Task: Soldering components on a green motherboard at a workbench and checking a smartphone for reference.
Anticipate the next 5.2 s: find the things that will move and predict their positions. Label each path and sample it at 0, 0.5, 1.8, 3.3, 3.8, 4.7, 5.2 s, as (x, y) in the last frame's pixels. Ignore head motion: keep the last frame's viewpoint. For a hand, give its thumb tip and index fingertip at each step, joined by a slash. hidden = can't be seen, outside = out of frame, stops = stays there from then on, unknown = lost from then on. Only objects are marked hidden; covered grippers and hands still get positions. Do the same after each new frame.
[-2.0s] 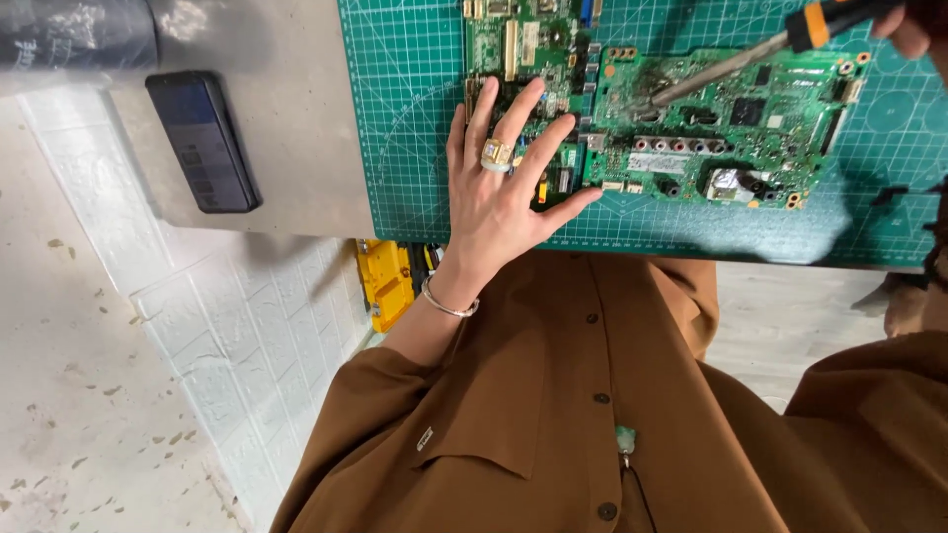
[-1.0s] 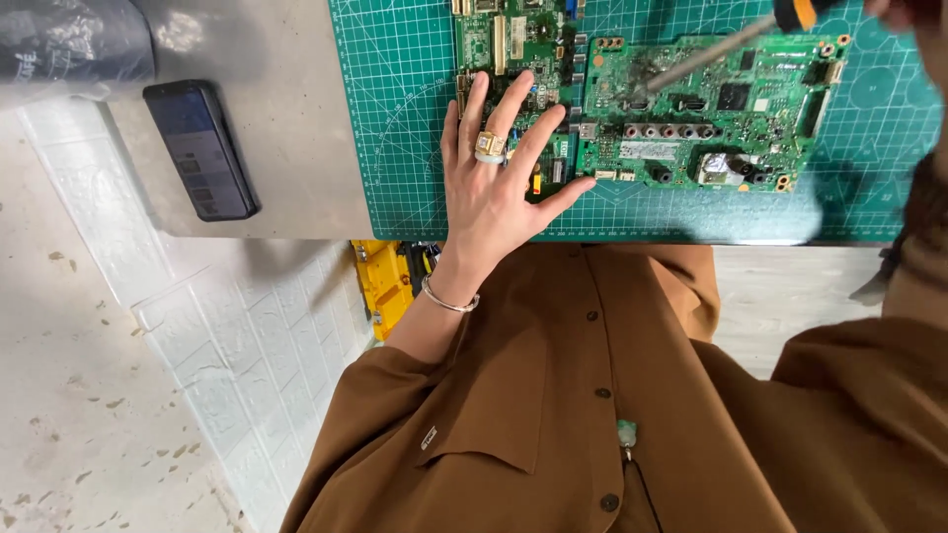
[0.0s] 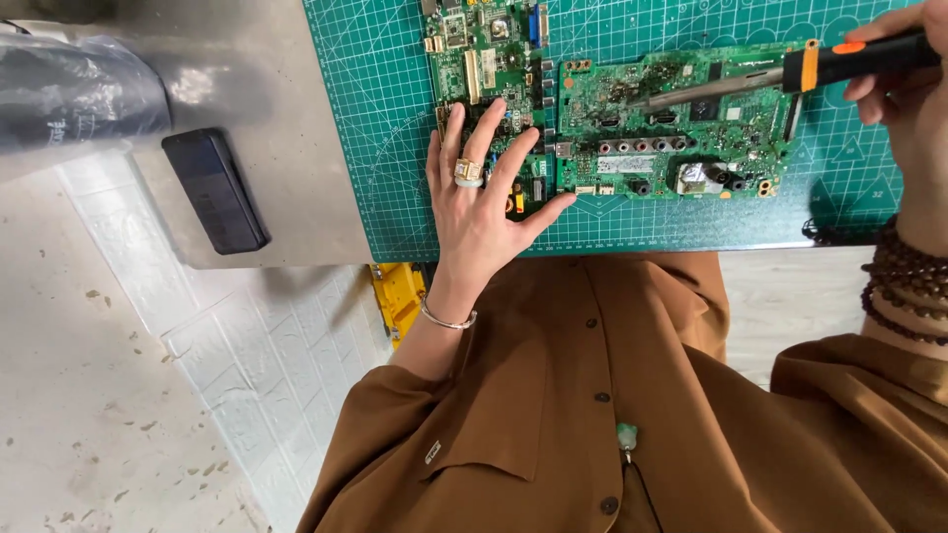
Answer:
black and orange soldering iron: (804, 70) (816, 80) (815, 105) (810, 71) (821, 55) (812, 74) (813, 68)
left hand: (576, 190)/(537, 133) (579, 189)/(538, 128) (580, 189)/(538, 129) (580, 186)/(542, 129) (579, 185)/(540, 131) (574, 192)/(536, 137) (550, 181)/(533, 129)
right hand: (929, 16)/(854, 38) (939, 38)/(863, 64) (944, 60)/(873, 85) (936, 27)/(898, 68) outside/(925, 41) (937, 36)/(884, 64) (937, 31)/(896, 69)

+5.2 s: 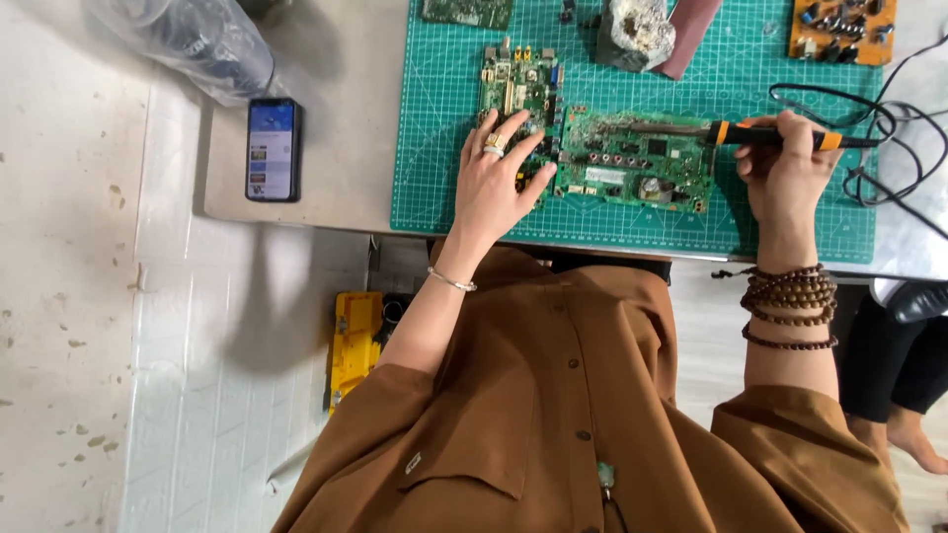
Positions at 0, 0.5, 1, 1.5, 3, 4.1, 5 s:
left hand: (553, 166)/(544, 136) (569, 156)/(548, 132) stops
right hand: (782, 114)/(766, 134) (778, 113)/(756, 131) (772, 108)/(747, 128) (771, 116)/(751, 135) (764, 117)/(736, 133) stops

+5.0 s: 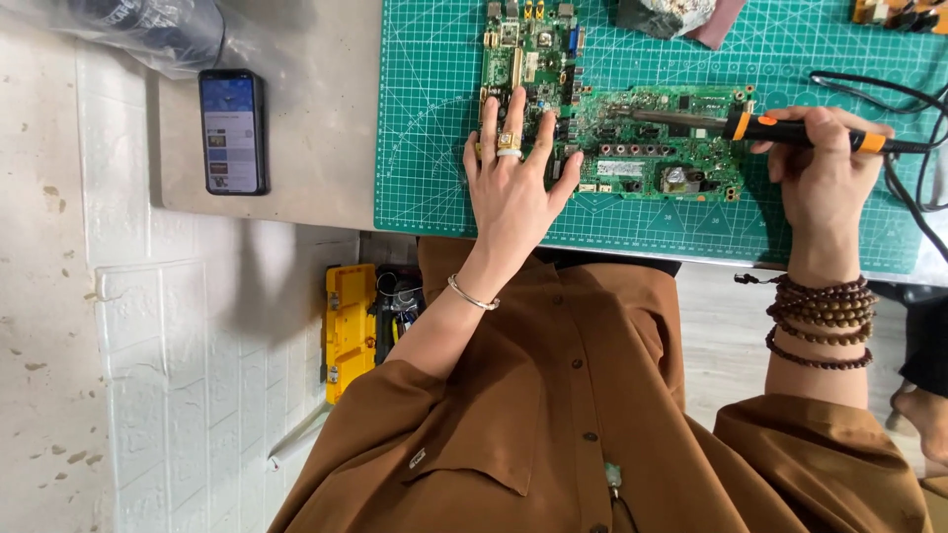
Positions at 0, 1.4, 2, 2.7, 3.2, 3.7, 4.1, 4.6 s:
right hand: (815, 105)/(778, 121) (804, 112)/(768, 123) (796, 107)/(762, 120) (808, 105)/(768, 117) stops

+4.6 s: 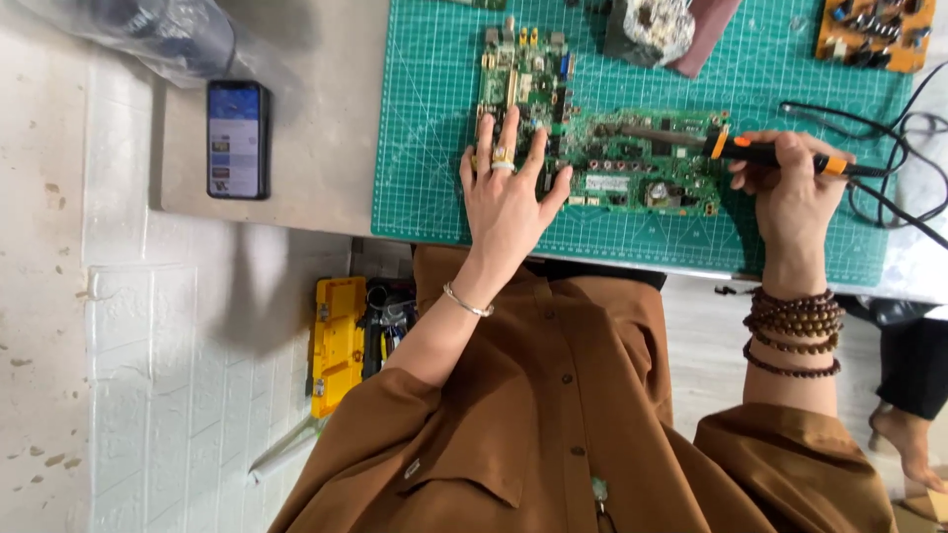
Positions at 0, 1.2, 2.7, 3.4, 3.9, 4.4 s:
right hand: (783, 132)/(750, 150) (794, 132)/(767, 149) (794, 134)/(772, 152) (796, 133)/(769, 150) (797, 138)/(769, 155) (786, 132)/(752, 144)

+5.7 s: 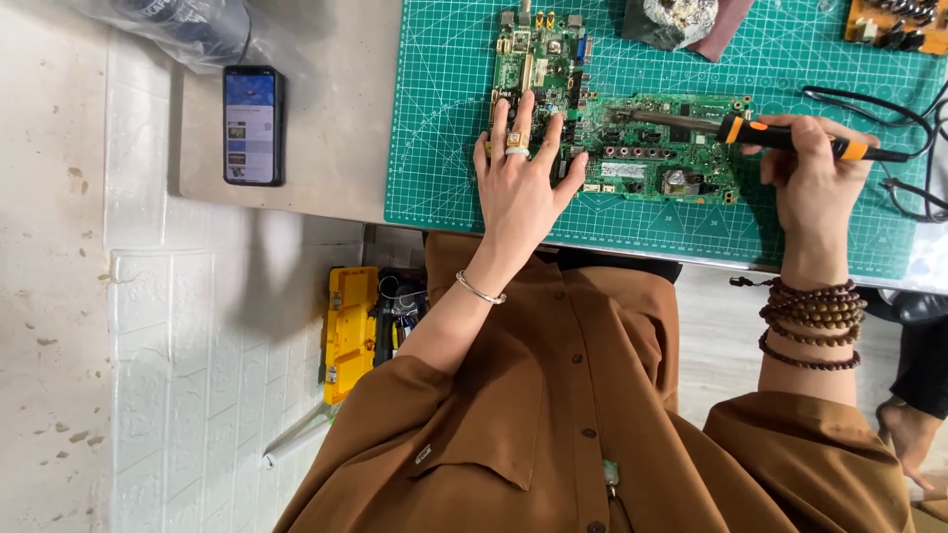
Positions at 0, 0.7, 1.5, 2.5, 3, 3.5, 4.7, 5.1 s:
black and orange soldering iron: (732, 129) (735, 131) (757, 129) (743, 137) (736, 133) stops
right hand: (798, 113)/(769, 124) (803, 116)/(769, 127) (826, 122)/(799, 138) (816, 120)/(784, 137) (804, 119)/(773, 134) (800, 118)/(766, 131) (815, 117)/(783, 136) (808, 116)/(770, 130)

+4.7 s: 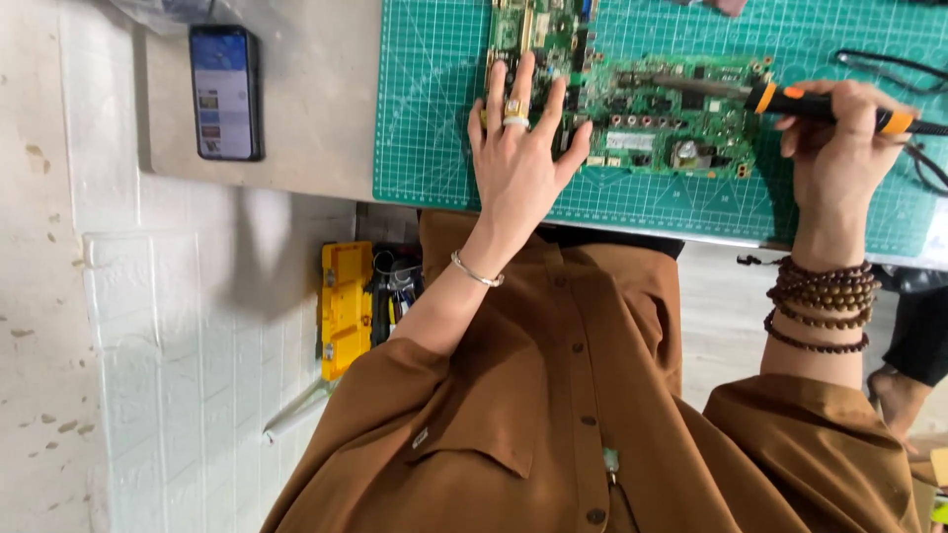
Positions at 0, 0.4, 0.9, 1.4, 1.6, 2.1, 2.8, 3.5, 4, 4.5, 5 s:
right hand: (851, 70)/(812, 93) (843, 70)/(797, 87) (834, 72)/(793, 87) (845, 71)/(808, 91) (841, 71)/(798, 88) (843, 71)/(803, 91) (858, 70)/(832, 93) (848, 70)/(813, 91) (838, 72)/(798, 88) (838, 75)/(800, 91) (813, 83)/(795, 89)

